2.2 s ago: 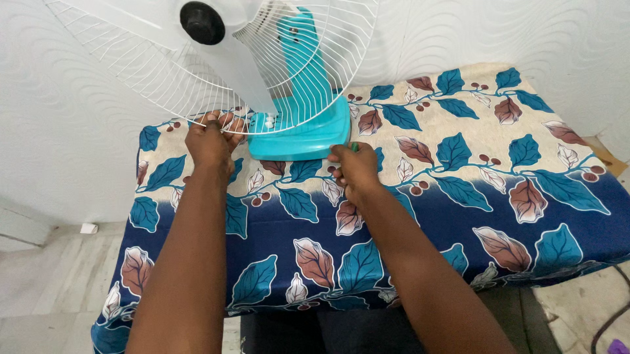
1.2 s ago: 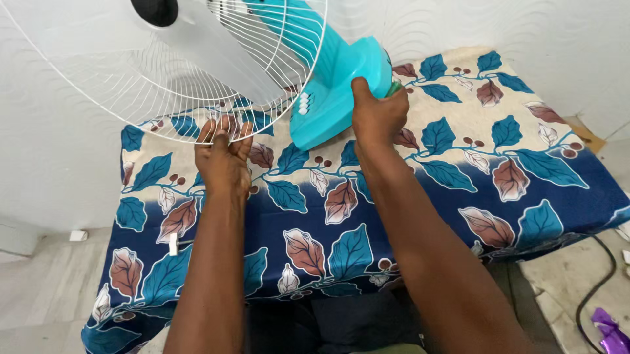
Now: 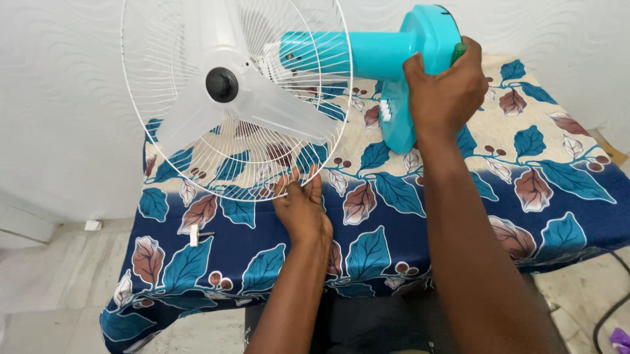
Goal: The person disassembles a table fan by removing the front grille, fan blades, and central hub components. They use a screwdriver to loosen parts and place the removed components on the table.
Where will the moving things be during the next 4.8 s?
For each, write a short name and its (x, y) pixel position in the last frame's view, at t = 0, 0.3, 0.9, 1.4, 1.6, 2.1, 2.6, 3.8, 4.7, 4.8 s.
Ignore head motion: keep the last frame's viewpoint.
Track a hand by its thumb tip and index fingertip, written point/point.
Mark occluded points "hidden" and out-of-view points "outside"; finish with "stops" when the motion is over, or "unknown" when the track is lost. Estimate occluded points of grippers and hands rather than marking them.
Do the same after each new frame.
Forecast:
turquoise table fan with white wire grille: (305, 54) (298, 53) (296, 49) (301, 46) (307, 45) (310, 49) (315, 53) (347, 88) (333, 85) (331, 85)
round black hub cap: (222, 85) (216, 82) (218, 83) (226, 85) (229, 81) (235, 84) (239, 85) (289, 90) (273, 94) (272, 94)
translucent three-blade fan propeller: (232, 87) (226, 84) (228, 84) (235, 86) (237, 82) (243, 85) (247, 86) (288, 92) (274, 97) (274, 99)
left hand: (294, 181)/(286, 175) (285, 175)/(280, 171) (296, 167)/(295, 164) (310, 166)/(327, 175) (309, 170)/(326, 176) (312, 171)/(333, 175) (313, 175)/(332, 176) (316, 165)/(316, 169) (177, 168)/(175, 162) (178, 168)/(175, 164)
right hand: (415, 56)/(452, 40) (398, 53)/(443, 32) (381, 90)/(419, 71) (396, 80)/(416, 74) (405, 80)/(424, 73) (402, 86)/(425, 81) (410, 63)/(437, 68) (446, 67)/(461, 76) (434, 89)/(460, 87) (438, 96)/(480, 87)

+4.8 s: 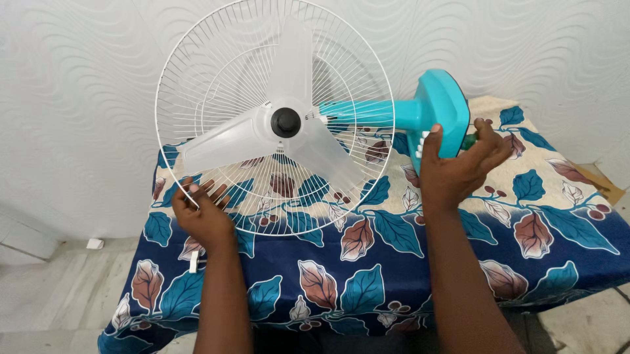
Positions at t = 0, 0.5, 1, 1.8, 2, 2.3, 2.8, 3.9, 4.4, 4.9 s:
translucent three-blade fan propeller: (286, 125) (284, 125) (285, 122) (286, 115) (286, 112) (289, 109) (286, 108) (289, 108) stops
left hand: (194, 186)/(190, 181) (197, 189)/(191, 185) (205, 177)/(173, 176) (293, 129)/(276, 114) (294, 127)/(277, 123) (295, 113)/(273, 122) (287, 112)/(274, 136) (296, 114)/(275, 139) (301, 120)/(276, 135) (301, 126)/(275, 127)
right hand: (438, 131)/(476, 125) (300, 151)/(312, 126) (295, 136)/(316, 112) (300, 144)/(305, 124) (302, 145)/(306, 126) stops

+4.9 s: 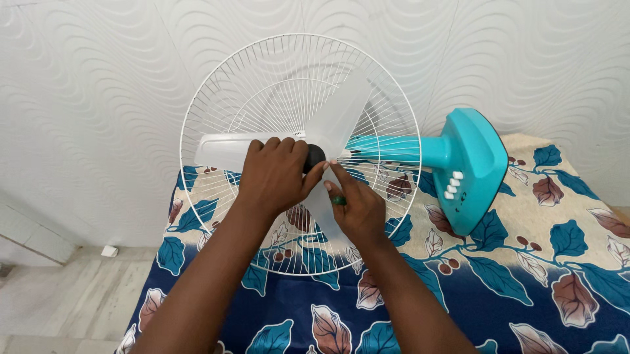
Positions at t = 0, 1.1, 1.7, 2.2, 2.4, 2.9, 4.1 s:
translucent three-blade fan propeller: (316, 146) (299, 148) stops
left hand: (325, 163)/(297, 162) (279, 179)/(276, 180) (325, 216)/(318, 216) (296, 203)/(290, 223) (291, 195)/(285, 198) (271, 192)/(253, 185) (278, 186)/(265, 170)
right hand: (324, 187)/(333, 161) (297, 151)/(320, 166) stops

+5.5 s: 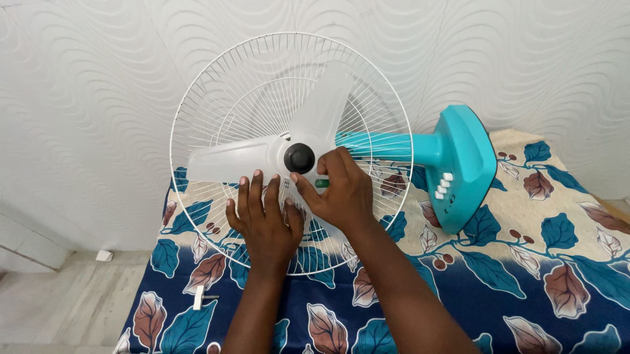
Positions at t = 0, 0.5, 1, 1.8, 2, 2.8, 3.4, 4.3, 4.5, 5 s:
round black hub cap: (299, 158) (296, 158) (296, 158) (294, 157) (294, 158) (293, 157) (293, 157) (304, 175) (305, 183) (318, 195)
left hand: (287, 200)/(274, 178) (287, 202)/(274, 180) (287, 203)/(273, 181) (288, 203)/(275, 181) (287, 203)/(275, 182) (287, 203)/(275, 182) (287, 203)/(274, 181) (290, 201)/(279, 182) (300, 202)/(292, 184) (329, 205)/(316, 186)
right hand: (291, 178)/(318, 164) (295, 183)/(314, 153) (294, 181)/(313, 158) (290, 179)/(312, 151) (292, 177)/(304, 148) (288, 170)/(301, 147) (286, 169)/(307, 148) (300, 186)/(314, 163) (307, 191)/(315, 173) (332, 191)/(325, 184)

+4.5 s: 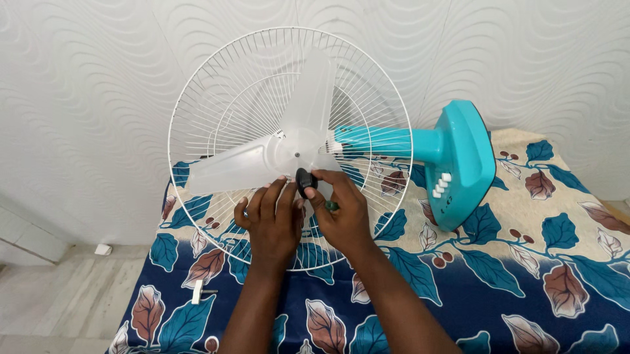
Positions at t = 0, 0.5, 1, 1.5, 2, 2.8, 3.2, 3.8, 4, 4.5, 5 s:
round black hub cap: (306, 182) (320, 194) (333, 192) (336, 192) (358, 192) (482, 217) (534, 214) (560, 227) (561, 227) (564, 231) (568, 236)
left hand: (301, 201)/(293, 183) (330, 204)/(317, 185) (338, 209)/(326, 185) (340, 210)/(324, 183) (365, 212)/(347, 178) (484, 232)/(473, 200) (476, 228)/(467, 216) (473, 243)/(472, 236) (470, 241)/(471, 237) (461, 251)/(454, 235) (384, 269)/(384, 259)
right hand: (308, 191)/(317, 172) (334, 190)/(326, 183) (339, 189)/(339, 180) (343, 191)/(340, 179) (370, 192)/(368, 181) (501, 220)/(501, 211) (536, 223)/(556, 218) (568, 230)/(568, 233) (560, 222)/(571, 232) (547, 221)/(562, 225) (388, 204)/(396, 203)

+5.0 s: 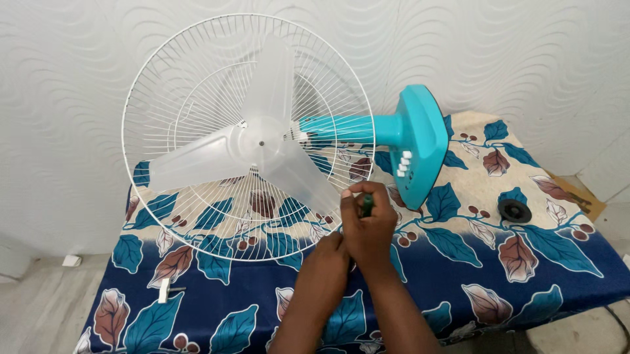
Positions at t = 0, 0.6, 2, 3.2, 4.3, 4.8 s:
left hand: (347, 256)/(347, 246) (207, 266)/(202, 269) (234, 205)/(227, 204) (234, 163)/(240, 161) (261, 146)/(258, 143) (260, 146)/(253, 140)
right hand: (345, 192)/(352, 190) (306, 200)/(312, 197) (298, 169)/(308, 159) (292, 174)/(302, 165) (285, 184)/(296, 176) (286, 187)/(296, 179)

